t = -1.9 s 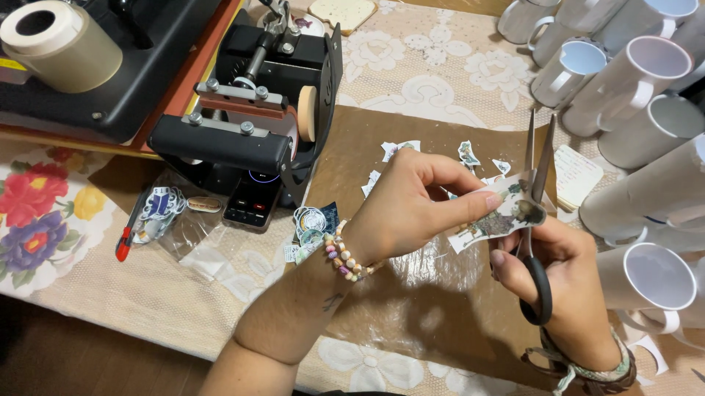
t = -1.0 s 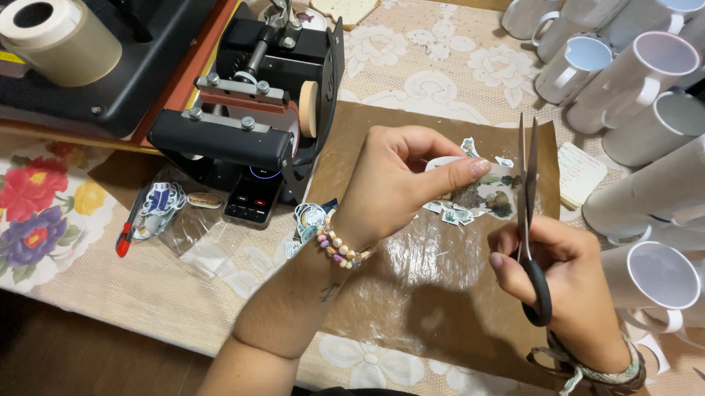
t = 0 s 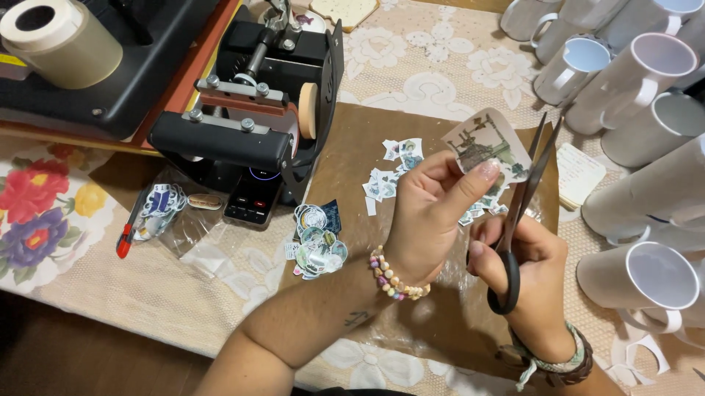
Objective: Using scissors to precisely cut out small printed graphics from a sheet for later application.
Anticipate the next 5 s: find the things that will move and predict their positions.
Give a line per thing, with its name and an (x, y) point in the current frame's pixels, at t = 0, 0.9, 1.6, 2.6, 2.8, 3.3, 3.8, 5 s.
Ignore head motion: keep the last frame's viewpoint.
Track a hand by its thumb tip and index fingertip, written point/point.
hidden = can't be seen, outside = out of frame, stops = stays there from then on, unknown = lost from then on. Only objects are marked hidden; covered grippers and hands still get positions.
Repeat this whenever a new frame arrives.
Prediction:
black-handled scissors: (515, 215) (528, 213) (517, 215) (503, 224) (503, 224) (511, 225) (512, 221) (501, 223)
large green and gray illustrated sticker: (487, 148) (505, 162) (499, 151) (497, 167) (497, 167) (505, 172) (506, 174) (482, 189)
left hand: (490, 169)/(484, 182) (507, 182)/(493, 205) (487, 160)/(484, 164) (491, 172)/(489, 171) (489, 172)/(486, 170) (499, 177)/(493, 183) (498, 177)/(491, 182) (488, 167)/(486, 172)
right hand: (470, 243)/(487, 253) (480, 237)/(497, 247) (473, 246)/(493, 251) (460, 257)/(482, 258) (461, 255)/(484, 260) (465, 254)/(487, 264) (469, 247)/(488, 255) (462, 251)/(476, 256)

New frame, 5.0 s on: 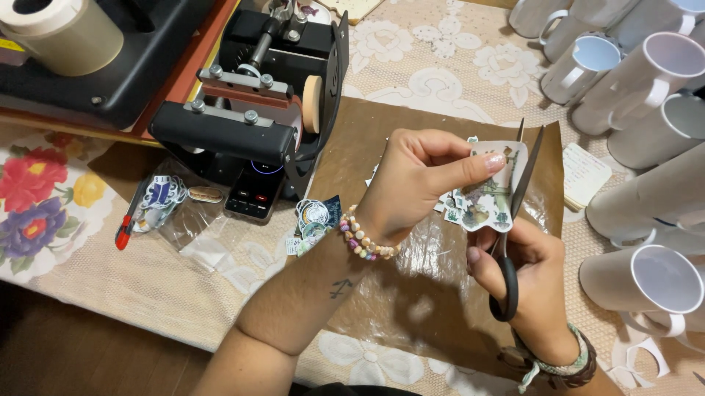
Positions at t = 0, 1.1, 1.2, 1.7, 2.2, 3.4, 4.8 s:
black-handled scissors: (508, 222) (511, 222) (511, 223) (519, 222) (527, 220) (553, 216) (546, 217)
large green and gray illustrated sticker: (492, 187) (492, 196) (491, 198) (499, 207) (506, 215) (527, 223) (514, 166)
left hand: (499, 164)/(497, 170) (500, 178)/(498, 176) (500, 179)/(501, 182) (510, 185)/(507, 193) (516, 195)/(512, 198) (534, 218)/(530, 201) (496, 178)/(460, 197)
right hand: (468, 250)/(481, 255) (471, 249)/(487, 257) (470, 250)/(481, 254) (478, 254)/(482, 245) (481, 254)/(488, 239) (497, 247)/(507, 219) (500, 242)/(517, 251)

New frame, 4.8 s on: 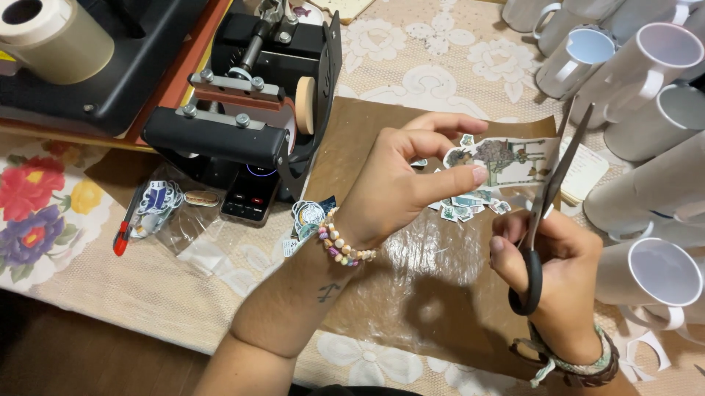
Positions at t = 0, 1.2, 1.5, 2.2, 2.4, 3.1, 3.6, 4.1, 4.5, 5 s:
black-handled scissors: (538, 212) (525, 214) (522, 213) (526, 220) (524, 222) (526, 219) (527, 217) (531, 216) stops
large green and gray illustrated sticker: (501, 162) (489, 177) (488, 174) (481, 172) (477, 169) (482, 176) (485, 177) (490, 182) stops
left hand: (484, 175)/(449, 194) (520, 186)/(493, 223) (519, 188)/(497, 217) (510, 194)/(508, 188) (504, 195)/(510, 169) (515, 198)/(498, 214) (520, 195)/(499, 216) (526, 202)/(502, 229) (525, 207)/(505, 220) (526, 209)/(508, 220)
right hand: (493, 238)/(510, 247) (479, 235)/(498, 245) (477, 237)/(495, 246) (487, 251)/(505, 256) (487, 254)/(506, 258) (485, 250)/(507, 255) (482, 243)/(507, 257) (486, 240)/(505, 250) (489, 237)/(504, 242) (491, 237)/(505, 244)

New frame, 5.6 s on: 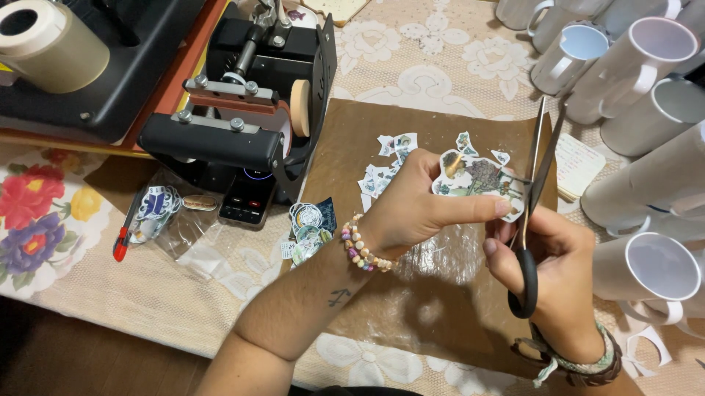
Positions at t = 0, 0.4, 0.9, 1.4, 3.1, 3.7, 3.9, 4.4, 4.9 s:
black-handled scissors: (527, 216) (528, 214) (525, 210) (588, 200) hidden (606, 262) (601, 263) (599, 262) (558, 247)
large green and gray illustrated sticker: (479, 180) (480, 172) (482, 156) (484, 156) (334, 259) stops
black smartphone: (248, 194) (248, 194) (248, 194) (248, 194) (248, 194) (241, 196) (237, 208) (239, 214) (238, 197)
thin white paper offcut strip: hidden hidden hidden (538, 153) (532, 304) stops
left hand: (507, 209)/(488, 213) (504, 199)/(477, 207) (499, 182)/(478, 193) (500, 180)/(458, 197) (266, 231)/(205, 204) (264, 229)/(201, 197) (262, 247)/(196, 215) (260, 258)/(192, 224) (274, 229)/(267, 228)
right hand: (484, 239)/(502, 249) (484, 239)/(504, 249) (484, 239)/(501, 246) (525, 215)/(548, 233) unknown

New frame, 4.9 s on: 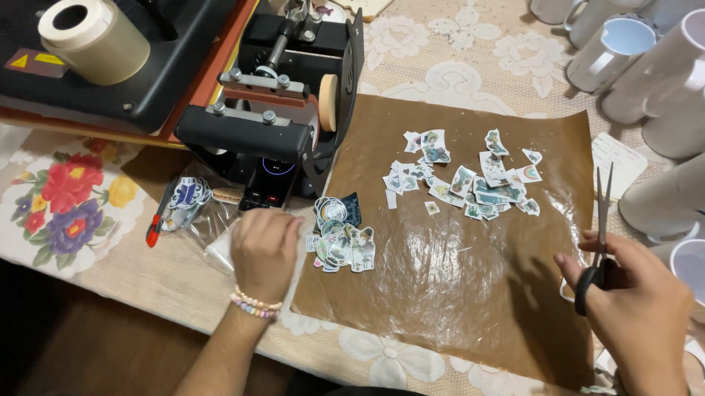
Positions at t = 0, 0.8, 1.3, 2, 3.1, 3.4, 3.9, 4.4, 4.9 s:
black-handled scissors: (599, 251) (532, 245) (525, 245) (548, 205) (507, 251) (549, 234) (543, 211) (585, 224) (529, 240)
small sticker of a yellow-hatted figure: (445, 192) (454, 196) (455, 190) (449, 236) (464, 246) (465, 235) (459, 222) (503, 211) (509, 186)
left hand: (303, 219)/(297, 217) (446, 203)/(444, 185) (447, 188)/(448, 191) (446, 251)/(425, 227) (471, 214)/(457, 194) (452, 230)/(453, 208) (472, 237)/(463, 243) (506, 219)/(492, 231) (520, 195)/(487, 222)
right hand: (563, 262)/(587, 243) (509, 265)/(522, 244) (501, 268)/(512, 258) (493, 223)/(519, 218) (461, 276)/(496, 276) (493, 249)/(528, 257) (485, 234)/(517, 236) (515, 237)/(554, 246) (478, 272)/(494, 266)

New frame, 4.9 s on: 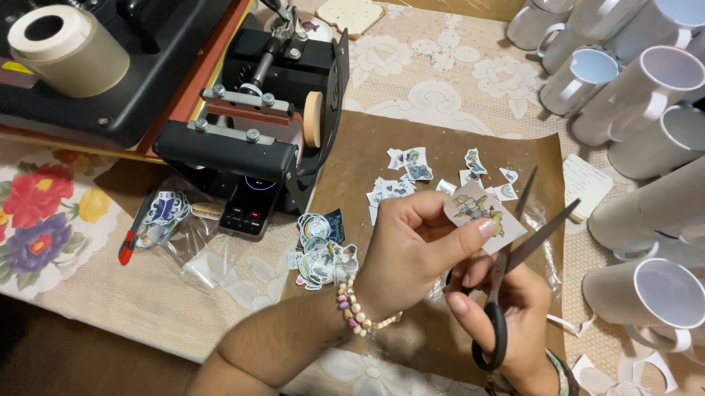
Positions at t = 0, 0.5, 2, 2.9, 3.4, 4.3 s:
black-handled scissors: (503, 264) (500, 261) (507, 289) (502, 294) (504, 289) (507, 306)
small sticker of a yellow-hatted figure: (484, 217) (484, 219) (485, 244) (477, 259) (479, 259) (484, 270)
left hand: (495, 226)/(464, 251) (492, 225)/(463, 253) (495, 259)/(452, 271) (493, 276)/(453, 291) (494, 274)/(466, 293) (488, 288)/(441, 274)
right hand: (456, 296)/(472, 289) (450, 283)/(469, 282) (466, 311)/(488, 317) (465, 315)/(484, 317) (464, 310)/(484, 314) (475, 333)/(493, 341)

